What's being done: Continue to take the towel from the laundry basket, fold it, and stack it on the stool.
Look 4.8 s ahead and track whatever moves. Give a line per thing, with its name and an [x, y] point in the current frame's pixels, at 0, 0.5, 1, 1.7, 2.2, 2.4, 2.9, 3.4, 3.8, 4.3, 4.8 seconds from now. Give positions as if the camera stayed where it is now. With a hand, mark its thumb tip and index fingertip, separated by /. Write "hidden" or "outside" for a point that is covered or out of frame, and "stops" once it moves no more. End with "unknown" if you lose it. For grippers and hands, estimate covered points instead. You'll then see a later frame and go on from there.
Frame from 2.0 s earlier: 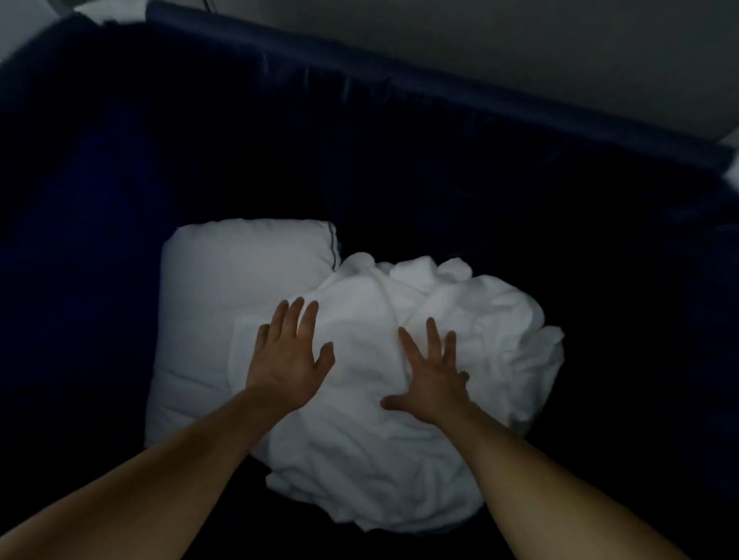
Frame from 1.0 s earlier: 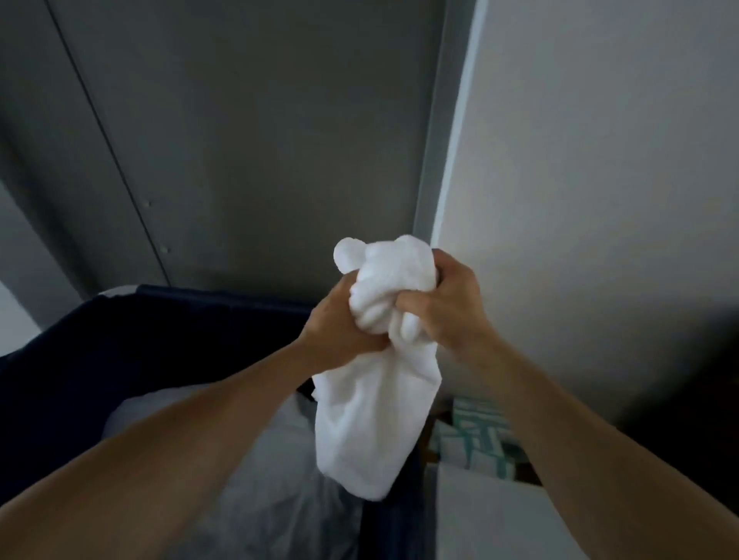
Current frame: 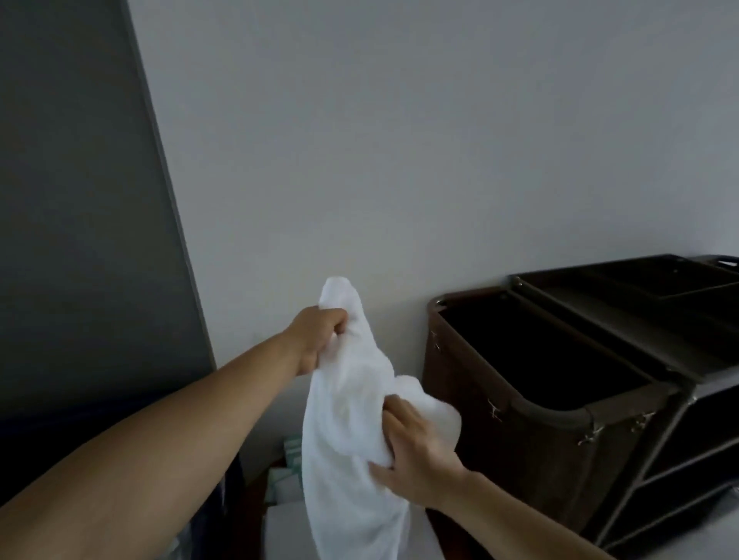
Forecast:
white towel: [360, 433] [387, 442] [356, 450] [340, 437] [339, 447] [333, 450] [337, 432] [394, 425] [366, 417] [384, 328] [385, 385]
left hand: [344, 329]/[340, 329] [343, 333]/[338, 322] [304, 339]/[307, 325] [314, 292]/[302, 289] [289, 290]/[300, 294] [303, 296]/[327, 286] [280, 294]/[275, 295] [322, 343]/[289, 371] [372, 254]/[343, 285] [329, 301]/[330, 311] [373, 249]/[368, 264]
right hand: [362, 461]/[368, 420] [399, 389]/[406, 330] [399, 378]/[385, 369] [357, 405]/[351, 379] [376, 394]/[371, 389] [383, 416]/[372, 411] [412, 359]/[420, 358] [439, 242]/[440, 263] [355, 274]/[351, 296] [458, 38]/[459, 75] [388, 262]/[366, 269]

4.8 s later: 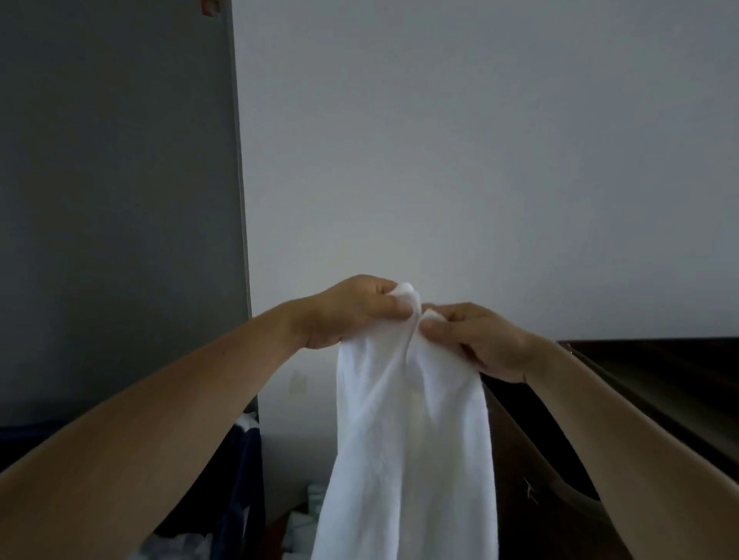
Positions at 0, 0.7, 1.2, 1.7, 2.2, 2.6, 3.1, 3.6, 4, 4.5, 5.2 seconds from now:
white towel: [410, 439] [403, 367] [386, 442] [393, 426] [396, 417] [388, 433] [415, 418] [424, 420] [406, 470] [404, 487] [396, 387]
left hand: [408, 307]/[403, 319] [320, 203]/[314, 227] [413, 338]/[395, 348] [389, 282]/[382, 296] [359, 374]/[355, 372] [388, 274]/[392, 289] [327, 356]/[325, 365] [301, 333]/[307, 345] [398, 328]/[393, 345] [392, 346]/[406, 366] [396, 228]/[398, 236]
right hand: [420, 320]/[401, 324] [455, 219]/[461, 244] [416, 323]/[420, 340] [417, 304]/[406, 284] [432, 233]/[448, 260] [418, 312]/[410, 290] [457, 251]/[467, 276] [483, 286]/[487, 299] [421, 324]/[443, 354] [405, 364]/[390, 377] [403, 302]/[397, 295]

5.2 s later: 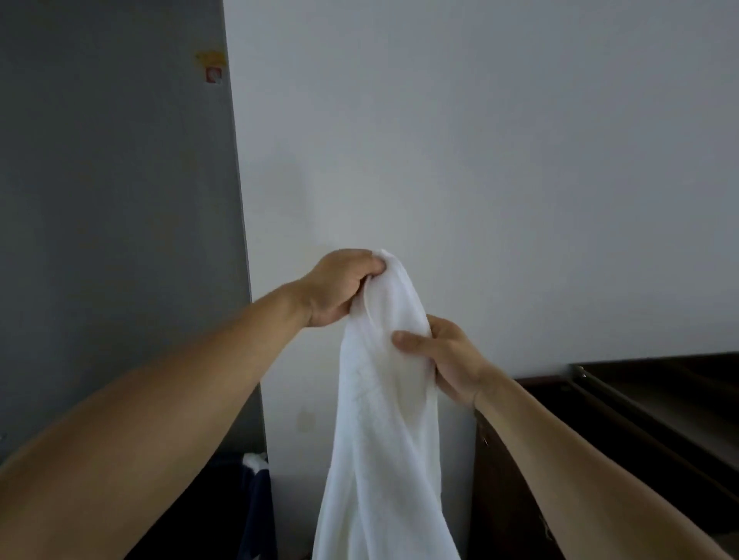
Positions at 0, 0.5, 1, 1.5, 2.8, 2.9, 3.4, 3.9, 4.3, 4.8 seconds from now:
white towel: [387, 427] [391, 396] [384, 421] [372, 436] [370, 455] [373, 453] [374, 452] [381, 464] [400, 489] [402, 495]
left hand: [379, 269]/[381, 277] [350, 195]/[352, 216] [372, 224]/[379, 241] [335, 225]/[339, 244] [301, 240]/[306, 253] [296, 245]/[300, 256] [282, 244]/[288, 249] [266, 277]/[265, 274] [345, 351]/[379, 351] [393, 359]/[369, 382]
right hand: [390, 340]/[386, 333] [385, 303]/[398, 292] [394, 338]/[414, 332] [435, 418]/[457, 439] [450, 422]/[459, 445] [462, 416]/[469, 432] [480, 432]/[476, 438] [488, 424]/[486, 432] [397, 369]/[396, 372] [420, 382]/[414, 384]

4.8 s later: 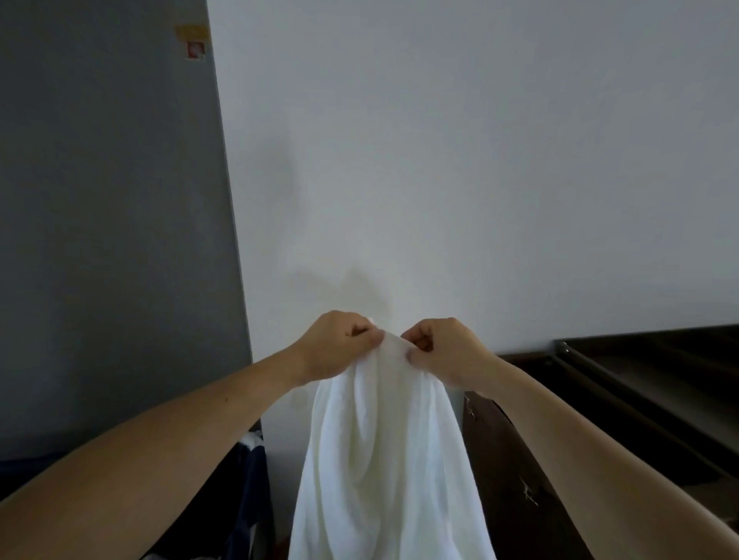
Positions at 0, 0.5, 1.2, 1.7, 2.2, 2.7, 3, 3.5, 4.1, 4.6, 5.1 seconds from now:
white towel: [390, 456] [382, 449] [385, 458] [369, 456] [374, 465] [381, 466] [373, 490] [391, 494] [377, 465] [362, 409] [362, 398]
left hand: [382, 331]/[359, 353] [326, 311]/[310, 330] [332, 320]/[316, 339] [316, 320]/[301, 340] [303, 323]/[288, 343] [272, 343]/[269, 351] [335, 356]/[341, 352] [406, 366]/[402, 382] [368, 340]/[375, 332] [326, 252]/[336, 241] [249, 245]/[254, 243]
right hand: [408, 353]/[401, 355] [497, 394]/[504, 397] [534, 407]/[527, 410] [501, 410]/[489, 417] [500, 392]/[509, 407] [515, 379]/[517, 374] [459, 395]/[464, 391] [416, 374]/[415, 358] [440, 380]/[425, 364] [462, 409]/[453, 369] [466, 300]/[490, 305]

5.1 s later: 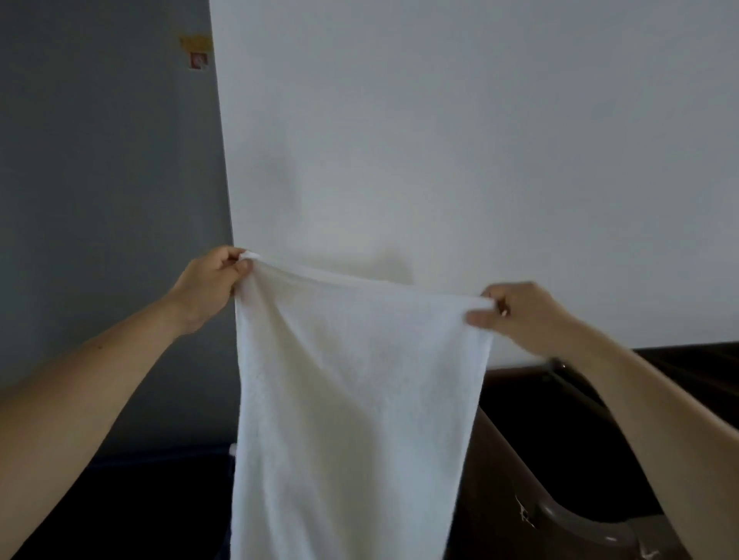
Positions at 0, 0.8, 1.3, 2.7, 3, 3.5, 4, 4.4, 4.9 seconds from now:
white towel: [356, 416] [338, 411] [328, 412] [363, 365] [358, 387] outside outside outside outside
left hand: [246, 257]/[252, 256] [227, 249]/[233, 253] [219, 258]/[224, 249] [253, 239]/[261, 238] [219, 282]/[231, 282] outside outside outside outside
right hand: [463, 317]/[487, 323] [453, 258]/[465, 255] [438, 266]/[453, 260] [449, 264]/[463, 258] [454, 294]/[470, 285] outside outside outside outside

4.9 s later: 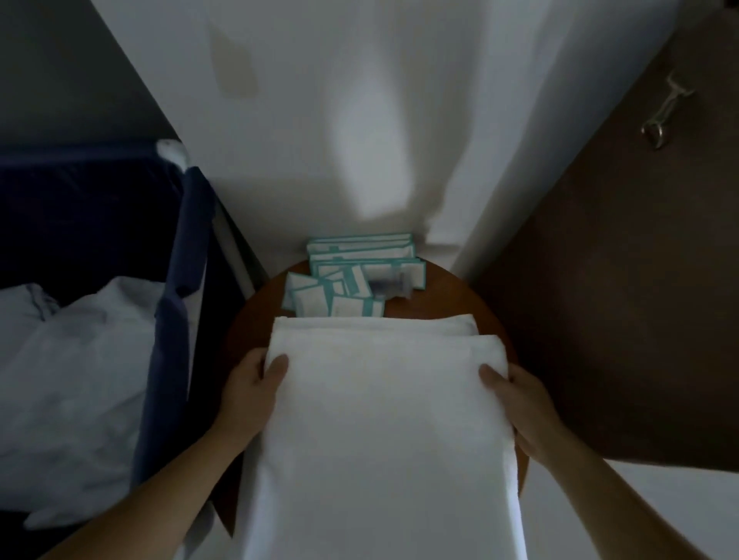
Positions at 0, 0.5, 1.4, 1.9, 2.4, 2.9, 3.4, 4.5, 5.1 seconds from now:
white towel: [383, 445] [375, 442] [375, 449] [383, 442] [390, 446] [385, 427] [389, 454] [380, 449] [380, 449]
left hand: [285, 355]/[285, 362] [287, 358]/[262, 346] [281, 474]/[255, 479] [292, 463]/[282, 468] [285, 406]/[278, 393] [291, 467]/[279, 458] [258, 476]/[252, 479] [350, 476]/[327, 423] [338, 378]/[312, 339]
right hand: [478, 369]/[477, 365] [460, 362]/[473, 359] [480, 452]/[496, 462] [474, 456]/[497, 460] [488, 402]/[500, 392] [475, 458]/[488, 451] [514, 473]/[515, 462] [402, 490]/[420, 432] [390, 382]/[411, 337]

